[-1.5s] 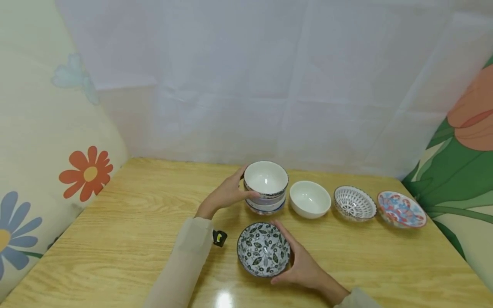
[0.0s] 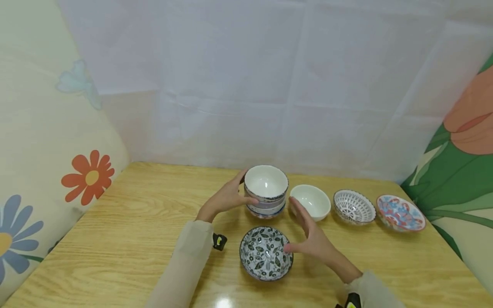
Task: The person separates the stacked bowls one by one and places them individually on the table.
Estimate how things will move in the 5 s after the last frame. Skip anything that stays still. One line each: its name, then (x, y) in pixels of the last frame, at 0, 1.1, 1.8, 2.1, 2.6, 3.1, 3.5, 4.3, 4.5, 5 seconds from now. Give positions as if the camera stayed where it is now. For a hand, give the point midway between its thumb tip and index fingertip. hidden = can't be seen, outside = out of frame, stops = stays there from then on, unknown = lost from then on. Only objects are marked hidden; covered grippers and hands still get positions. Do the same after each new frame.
cream bowl with dark rim: (267, 185) (267, 185) (267, 184) (267, 184) (268, 184) (268, 184) (268, 180) (293, 185) (300, 190) (313, 207)
right hand: (278, 220) (269, 185) (263, 183) (263, 183) (265, 184) (265, 182) (265, 179) (289, 185) (297, 189) (311, 205)

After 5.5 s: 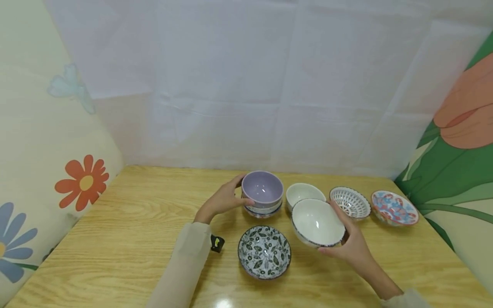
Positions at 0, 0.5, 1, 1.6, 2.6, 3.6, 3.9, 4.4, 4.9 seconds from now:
cream bowl with dark rim: (318, 223) (321, 238) (320, 245) stops
right hand: (316, 223) (318, 237) (318, 243) (317, 245) (319, 247) (312, 213) (302, 198) (283, 182) (266, 183)

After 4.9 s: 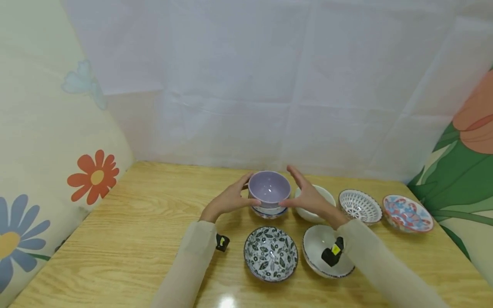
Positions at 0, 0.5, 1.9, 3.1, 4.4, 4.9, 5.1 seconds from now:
purple bowl: (270, 189) (269, 189) (269, 189) (295, 184) (351, 211) (369, 226) (376, 229)
right hand: (274, 183) (266, 188) (266, 188) (292, 184) (350, 212) (367, 227) (374, 231)

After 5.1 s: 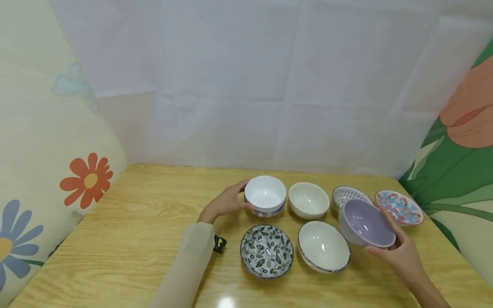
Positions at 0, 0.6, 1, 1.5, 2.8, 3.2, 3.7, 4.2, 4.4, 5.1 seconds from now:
purple bowl: (367, 224) (376, 243) (378, 249) (379, 250) (366, 244) stops
right hand: (367, 226) (375, 242) (375, 247) (376, 248) (354, 205) (323, 186) (291, 182) (275, 185) (271, 186) (262, 190)

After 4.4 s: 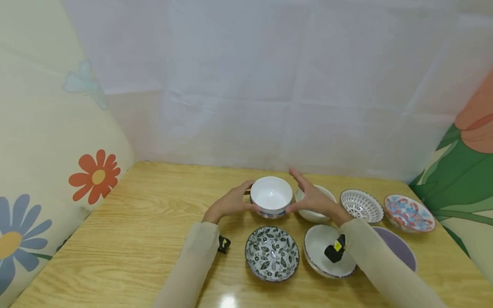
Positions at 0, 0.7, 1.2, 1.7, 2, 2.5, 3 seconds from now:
bright white bowl: (271, 195) (271, 195) (272, 195) (272, 194) (272, 188) (281, 186) (308, 182)
right hand: (278, 187) (269, 191) (267, 195) (268, 193) (268, 187) (279, 185) (305, 182)

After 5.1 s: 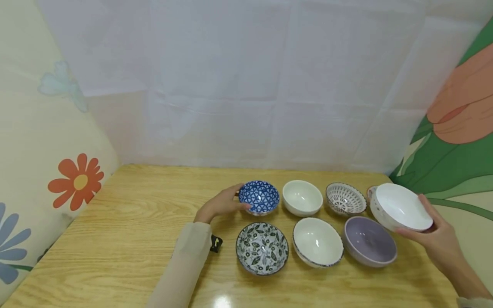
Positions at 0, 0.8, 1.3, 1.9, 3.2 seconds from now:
bright white bowl: (402, 209) (427, 230) (427, 239) (426, 247) (424, 245)
right hand: (401, 211) (428, 230) (431, 240) (428, 247) (425, 245)

